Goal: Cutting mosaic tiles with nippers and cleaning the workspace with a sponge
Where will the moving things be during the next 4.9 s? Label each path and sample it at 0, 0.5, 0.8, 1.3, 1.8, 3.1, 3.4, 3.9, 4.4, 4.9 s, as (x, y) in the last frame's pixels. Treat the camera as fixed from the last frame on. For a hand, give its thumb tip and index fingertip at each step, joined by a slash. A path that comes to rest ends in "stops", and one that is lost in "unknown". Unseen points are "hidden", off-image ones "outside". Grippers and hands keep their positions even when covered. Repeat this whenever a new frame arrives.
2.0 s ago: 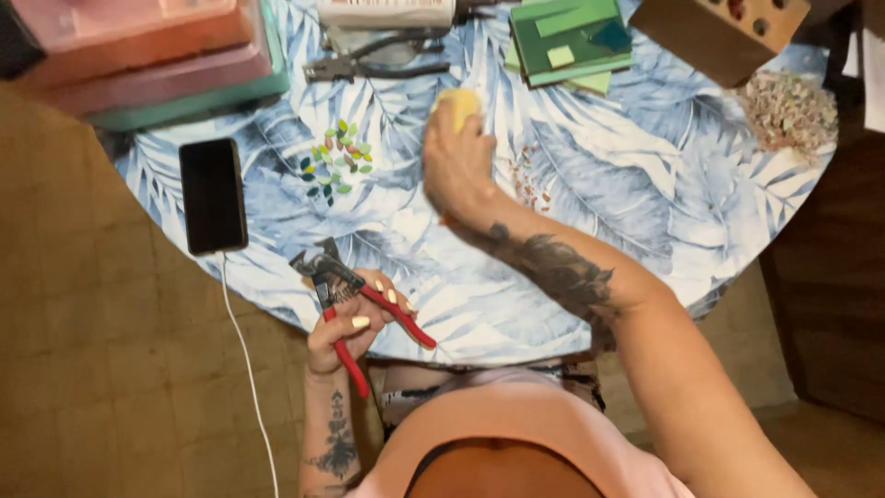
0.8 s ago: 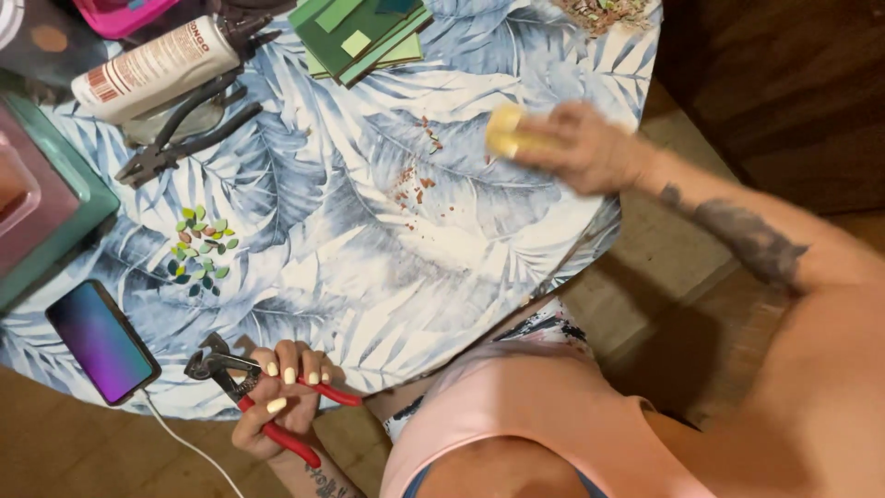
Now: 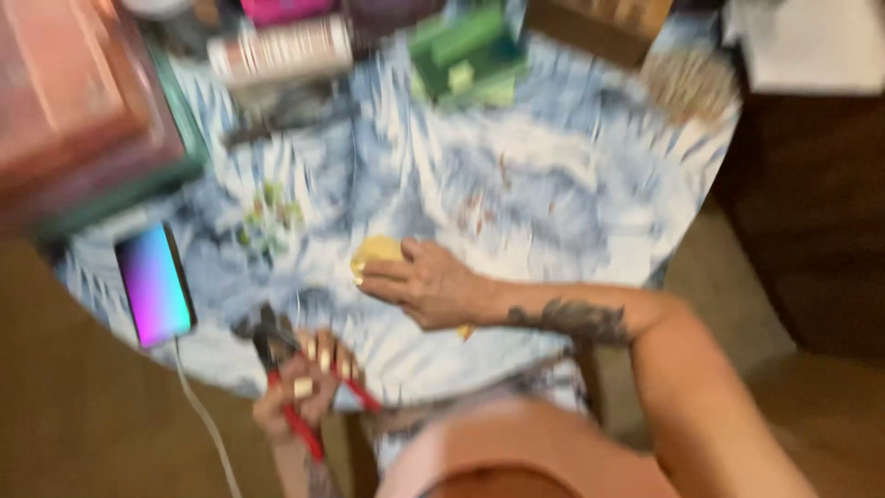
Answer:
red-handled tile nippers: (288, 357) (282, 356) (284, 356) (293, 342) (290, 347) (542, 161) (559, 145) (480, 139) (454, 162) (462, 170)
yellow cleaning cloth: (382, 259) (522, 133) (612, 91) (508, 273) (621, 99) (659, 137) stops
small light green mosaic tile: (463, 73) (463, 73) (463, 73) (463, 73) (463, 73) hidden hidden (390, 167) (408, 188) (412, 191)
left hand: (304, 388)/(312, 359) (305, 389)/(309, 361) (312, 389)/(315, 364) (314, 378)/(318, 353) (308, 383)/(313, 354) (478, 105)/(458, 64) (470, 108)/(461, 90) (384, 191)/(377, 164) (401, 201)/(403, 175) (412, 201)/(412, 178)
right hand: (397, 295)/(364, 283) (510, 166)/(495, 140) (603, 123)/(589, 92) (519, 297)/(499, 296) (642, 131)/(610, 120) (525, 181)/(518, 157) (537, 172)/(528, 141) (479, 162)/(474, 138) (494, 181)/(479, 145) (497, 191)/(478, 155)

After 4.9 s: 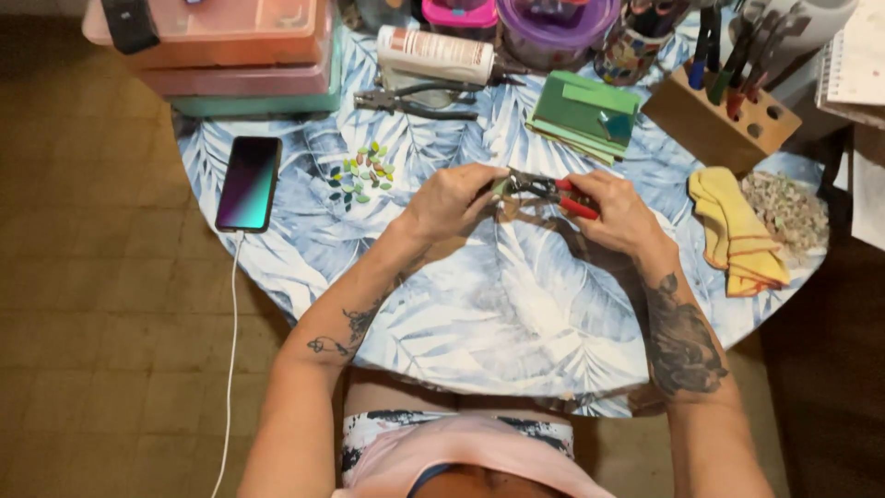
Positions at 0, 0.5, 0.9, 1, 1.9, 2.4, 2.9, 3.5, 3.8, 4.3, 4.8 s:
red-handled tile nippers: (546, 191) (540, 180) (532, 188) (542, 180) (564, 169) (570, 162) (566, 166) (549, 178) (542, 187) stops
small light green mosaic tile: (499, 187) (501, 176) (485, 192) (485, 194) hidden hidden hidden (492, 160) (491, 165) stops
left hand: (497, 194)/(507, 174) (484, 183)/(506, 161) (491, 171)/(508, 171) (496, 176)/(509, 171) (484, 203)/(520, 170) (464, 212)/(510, 167) (490, 188)/(502, 163) (484, 160)/(491, 153) (484, 159)/(493, 150) (488, 156)/(497, 149) (492, 158)/(499, 155)
right hand: (570, 220)/(565, 183) (566, 211)/(573, 182) (555, 202)/(571, 191) (560, 198)/(566, 183) (574, 189)/(594, 170) (596, 197)/(604, 168) (582, 196)/(594, 173) (566, 205)/(571, 179) (560, 215)/(561, 184) (557, 224)/(554, 184) (557, 222)/(554, 184)

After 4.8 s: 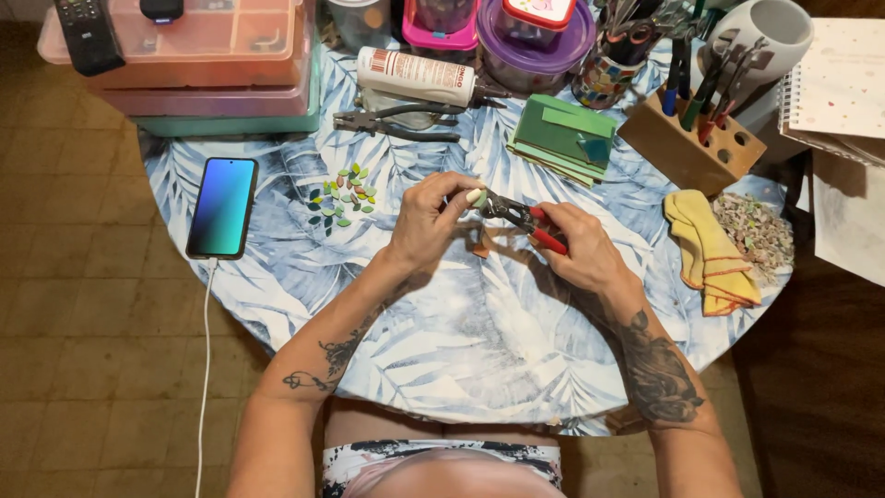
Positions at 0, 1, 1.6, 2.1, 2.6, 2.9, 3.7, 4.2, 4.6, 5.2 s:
small light green mosaic tile: (478, 198) (479, 212) (479, 213) (475, 213) (475, 219) (478, 215) (475, 214) (473, 224) (479, 214) (478, 215)
left hand: (475, 189)/(482, 186) (479, 207)/(476, 218) (476, 207)/(476, 220) (472, 208)/(471, 219) (474, 214)/(469, 223) (475, 212)/(473, 221) (470, 210)/(470, 221) (472, 220)/(466, 228) (475, 213)/(474, 222) (473, 212)/(474, 223)
right hand: (539, 248)/(536, 210) (542, 258)/(540, 221) (545, 250)/(546, 231) (539, 259)/(534, 214) (539, 261)/(533, 220) (537, 255)/(534, 221) (535, 256)/(530, 218) (536, 265)/(529, 221) (538, 257)/(534, 223) (541, 253)/(539, 232)

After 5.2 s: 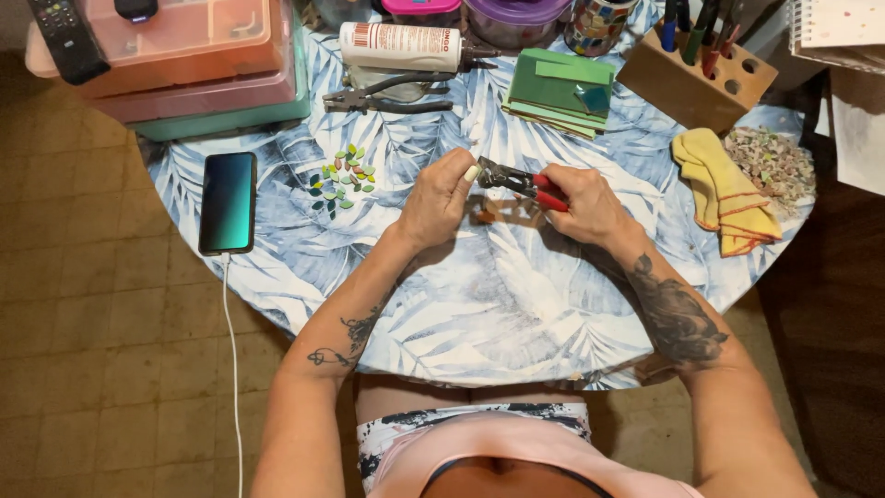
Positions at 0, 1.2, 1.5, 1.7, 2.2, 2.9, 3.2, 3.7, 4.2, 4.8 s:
left hand: (470, 169)/(473, 181) (470, 170)/(471, 182) (472, 171)/(471, 184) (474, 170)/(464, 182) (465, 168)/(449, 179) (459, 163)/(457, 173) (464, 177)/(463, 174) (473, 176)/(470, 178) stops
right hand: (547, 208)/(542, 187) (544, 208)/(539, 184) (544, 209)/(536, 179) (544, 205)/(536, 168) (545, 202)/(538, 168) (541, 213)/(530, 175) (537, 218)/(529, 178) stops

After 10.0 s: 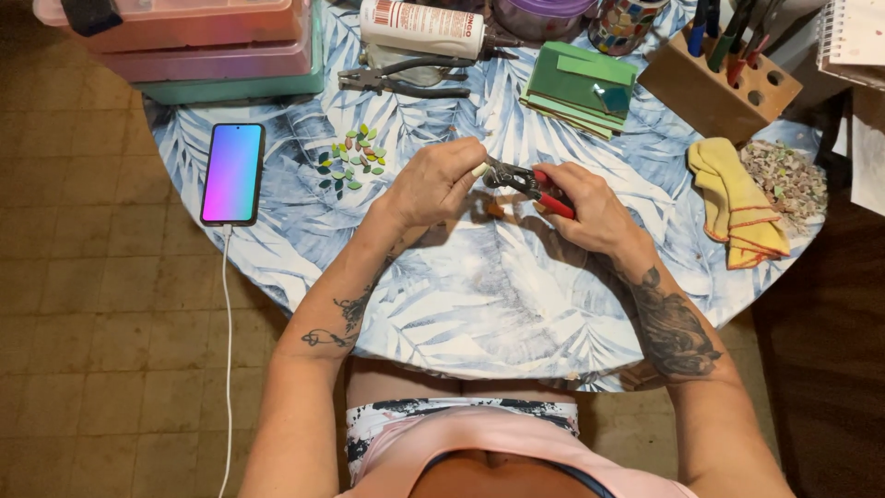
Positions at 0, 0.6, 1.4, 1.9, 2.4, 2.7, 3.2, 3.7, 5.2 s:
red-handled tile nippers: (526, 181) (531, 174) (530, 178) (527, 176) (528, 176) (529, 172) (554, 149) (544, 157) (545, 162)
small light green mosaic tile: (484, 169) (490, 160) (490, 163) (490, 161) (494, 161) (490, 156) (497, 150) (506, 155) hidden
left hand: (482, 166)/(481, 175) (487, 158)/(485, 170) (488, 161)/(484, 169) (486, 159)/(490, 165) (489, 156)/(489, 167) (486, 150)/(487, 165) (489, 151)/(498, 164) (495, 158)/(508, 173) (486, 146)/(478, 173)
right hand: (547, 215)/(535, 168) (553, 210)/(545, 171) (552, 212)/(543, 173) (550, 210)/(544, 176) (550, 213)/(547, 176) (551, 205)/(551, 183) (558, 193)/(559, 161) (549, 198)/(550, 166) (552, 202)/(547, 169)

